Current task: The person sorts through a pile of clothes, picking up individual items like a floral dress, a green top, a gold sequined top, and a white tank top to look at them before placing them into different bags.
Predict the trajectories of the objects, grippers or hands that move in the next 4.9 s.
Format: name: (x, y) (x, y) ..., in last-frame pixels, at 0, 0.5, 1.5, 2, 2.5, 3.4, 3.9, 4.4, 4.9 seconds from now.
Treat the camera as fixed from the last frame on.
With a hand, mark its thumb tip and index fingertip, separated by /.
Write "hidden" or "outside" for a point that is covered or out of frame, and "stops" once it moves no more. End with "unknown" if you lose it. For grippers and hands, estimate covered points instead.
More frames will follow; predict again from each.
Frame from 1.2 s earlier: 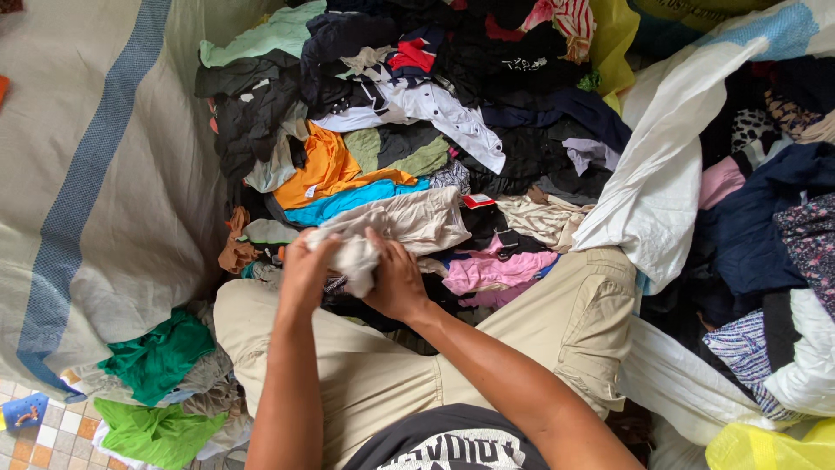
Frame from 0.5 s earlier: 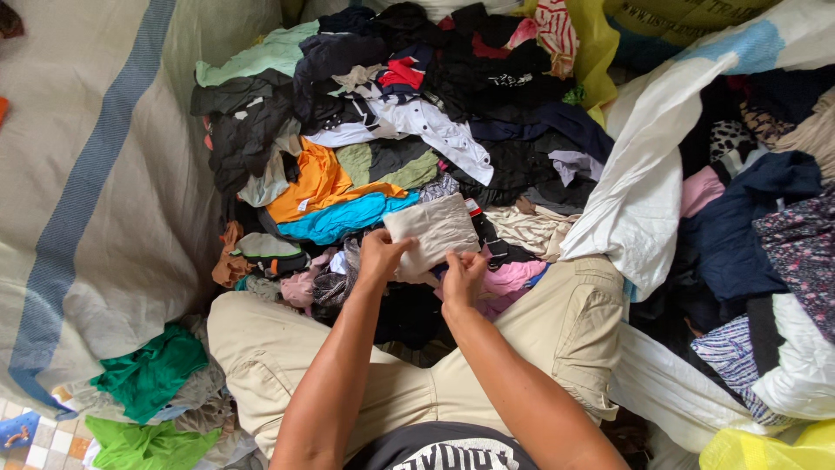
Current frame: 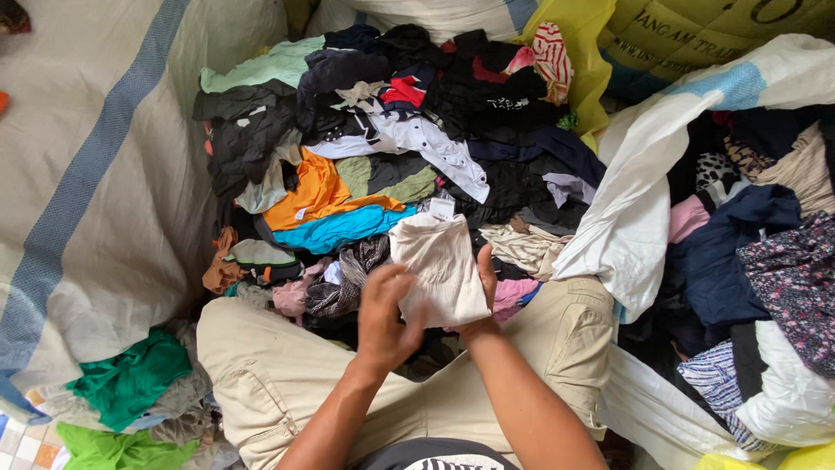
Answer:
beige garment with red tag: (440, 270) (406, 283) (394, 278) (397, 300) (669, 344) (670, 342) (676, 340) (669, 356) (669, 356)
left hand: (431, 306)/(418, 280) (387, 271)/(395, 281) (359, 270)/(382, 265) (377, 290)/(379, 272) (392, 287)/(405, 279) (411, 291)/(422, 287) (395, 292)/(399, 284) (366, 272)/(362, 267) (365, 266)/(362, 261)
right hand: (491, 249)/(430, 241) (431, 261)/(428, 275) (386, 286)/(391, 275) (409, 322)/(402, 298) (678, 359)/(682, 339) (636, 336)/(650, 326) (643, 317)/(638, 330) (437, 258)/(439, 245) (403, 306)/(402, 272)

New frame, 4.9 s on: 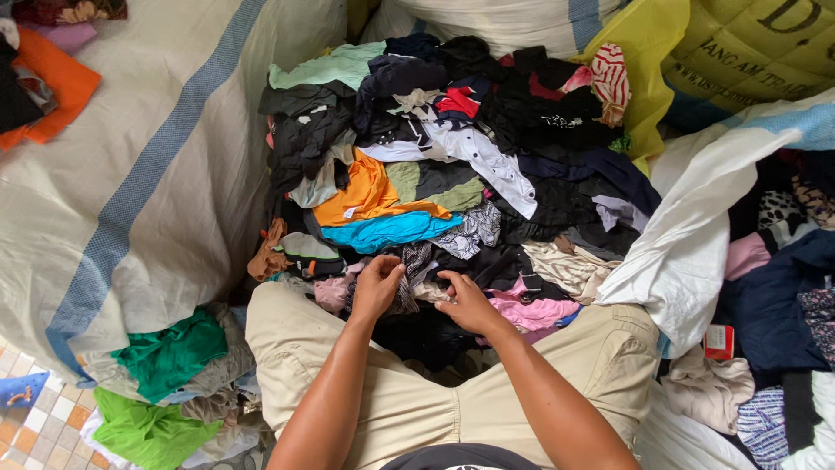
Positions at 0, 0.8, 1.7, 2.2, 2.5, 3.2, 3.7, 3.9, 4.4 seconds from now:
turquoise top: (389, 231) (389, 231) (443, 270) (550, 354) (537, 353) (508, 313) (478, 123) (462, 166) (453, 220)
left hand: (403, 266)/(399, 260) (395, 248)/(394, 249) (445, 297)/(453, 273) (426, 282)/(419, 284) (506, 346)/(510, 249) (485, 273)/(491, 265) (285, 100)/(273, 112) (322, 212)/(316, 213) (358, 255)/(335, 259)
right hand: (436, 308)/(437, 275) (440, 301)/(439, 273) (488, 311)/(498, 313) (630, 355)/(624, 344) (548, 319)/(553, 320) (540, 292)/(541, 244) (689, 139)/(680, 124) (603, 214)/(593, 205) (590, 273)/(574, 262)

